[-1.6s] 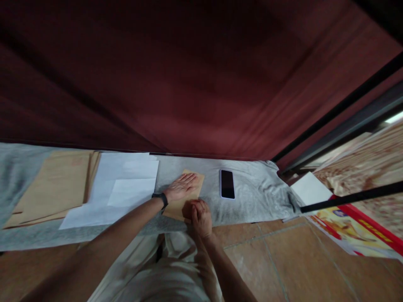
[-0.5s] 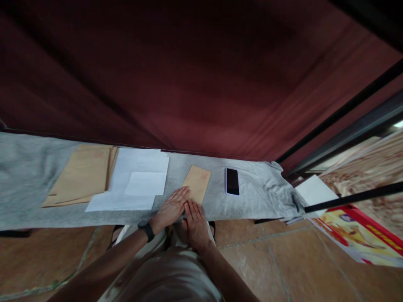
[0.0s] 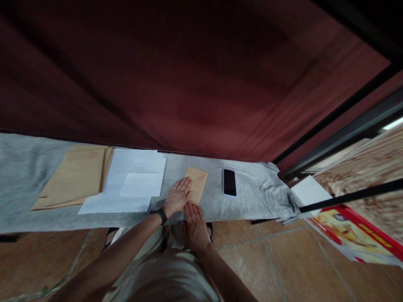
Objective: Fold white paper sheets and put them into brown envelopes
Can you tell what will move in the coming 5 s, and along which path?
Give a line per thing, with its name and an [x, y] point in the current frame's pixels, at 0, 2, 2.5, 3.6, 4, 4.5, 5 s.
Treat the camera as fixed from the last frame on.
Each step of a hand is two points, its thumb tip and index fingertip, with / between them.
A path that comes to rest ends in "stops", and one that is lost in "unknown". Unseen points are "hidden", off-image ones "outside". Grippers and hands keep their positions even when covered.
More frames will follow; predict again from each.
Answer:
small brown envelope: [193, 188] [209, 183] stops
creased white paper sheet: [141, 185] [141, 185] [141, 185] [149, 186] [155, 188] [160, 190] [162, 190]
left hand: [190, 193]/[192, 182] [202, 199]/[203, 199] [201, 199]/[202, 200] [138, 185]/[135, 178] [142, 184]/[142, 181] [147, 186]/[148, 187] [150, 183]/[153, 185]
right hand: [184, 223]/[186, 207] [208, 203]/[201, 210] [201, 207]/[199, 209] unknown

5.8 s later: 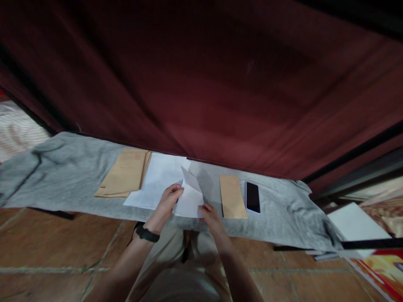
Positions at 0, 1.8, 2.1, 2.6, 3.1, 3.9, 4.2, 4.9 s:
creased white paper sheet: [190, 196] [204, 188] [201, 189] stops
left hand: [184, 191]/[181, 193] [201, 182]/[206, 178] [203, 202]/[207, 195] [207, 196]/[211, 188] [195, 191]/[198, 183] [203, 194]/[208, 186] [204, 181]/[207, 174] [206, 188]/[211, 181]

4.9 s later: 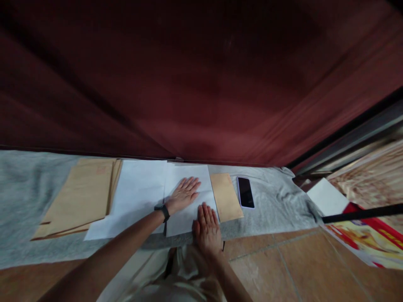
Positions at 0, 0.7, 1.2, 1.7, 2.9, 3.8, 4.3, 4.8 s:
creased white paper sheet: [190, 197] [192, 196] [188, 200] [190, 212] [191, 202] [191, 197] stops
left hand: [197, 194]/[201, 184] [183, 236]/[191, 221] [173, 233]/[187, 225] [161, 245]/[175, 238] [167, 210]/[169, 213] [171, 199]/[169, 209] [169, 202]/[169, 206] [170, 200]/[167, 201]
right hand: [197, 222]/[200, 207] [198, 226]/[199, 211] [209, 230]/[200, 218] [216, 233]/[210, 228] unknown

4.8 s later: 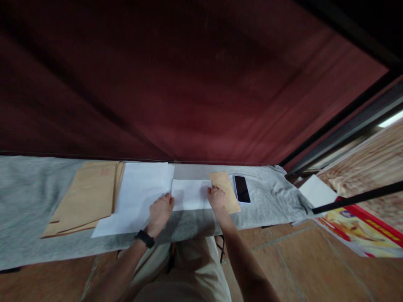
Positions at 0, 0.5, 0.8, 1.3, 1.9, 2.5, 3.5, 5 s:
left hand: [171, 198]/[169, 200] [171, 198]/[169, 199] [172, 198]/[169, 199] [183, 197]/[183, 189] [190, 202]/[194, 192] [191, 194]/[190, 183] [191, 195]/[192, 185] [189, 222]/[195, 212]
right hand: [210, 189]/[210, 190] [207, 190]/[208, 184] [198, 198]/[200, 189] [195, 200]/[198, 190] [192, 191]/[192, 184] [197, 190]/[200, 181] [196, 197]/[201, 187] [189, 202]/[190, 193]

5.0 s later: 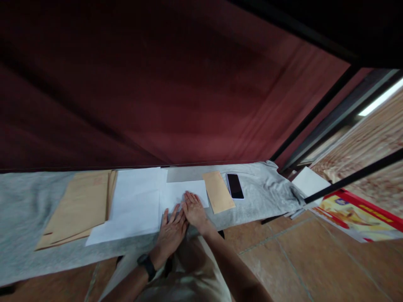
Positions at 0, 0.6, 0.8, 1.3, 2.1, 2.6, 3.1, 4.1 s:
left hand: [184, 223]/[189, 213] [186, 224]/[189, 213] [185, 223]/[186, 209] [188, 204]/[190, 194] [185, 207]/[188, 197] [186, 214]/[187, 203] stops
right hand: [183, 203]/[184, 195] [185, 195]/[189, 186] [188, 205]/[192, 192] [191, 214]/[194, 202] [190, 214]/[195, 201] [189, 190]/[193, 182] [190, 189]/[194, 181] [192, 210]/[192, 199]

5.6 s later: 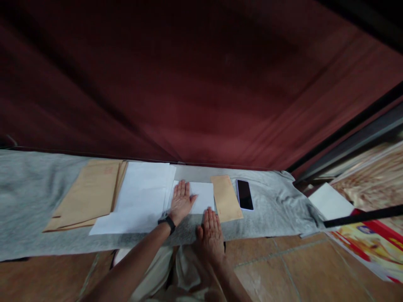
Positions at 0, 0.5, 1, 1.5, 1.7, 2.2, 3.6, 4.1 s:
creased white paper sheet: [192, 198] [193, 198] [193, 197] [193, 198] [193, 197] [191, 198] [193, 211] [191, 211]
left hand: [196, 196]/[188, 184] [190, 197]/[189, 186] [190, 196]/[189, 185] [189, 198]/[189, 188] [190, 210]/[192, 199] [189, 214]/[196, 205] [175, 201]/[174, 184] [173, 200]/[169, 186]
right hand: [201, 229]/[207, 213] [193, 199]/[195, 191] [198, 193]/[205, 185] [199, 220]/[205, 206] [199, 222]/[205, 209] [199, 222]/[203, 208] [211, 227]/[209, 230] [202, 215]/[198, 207]

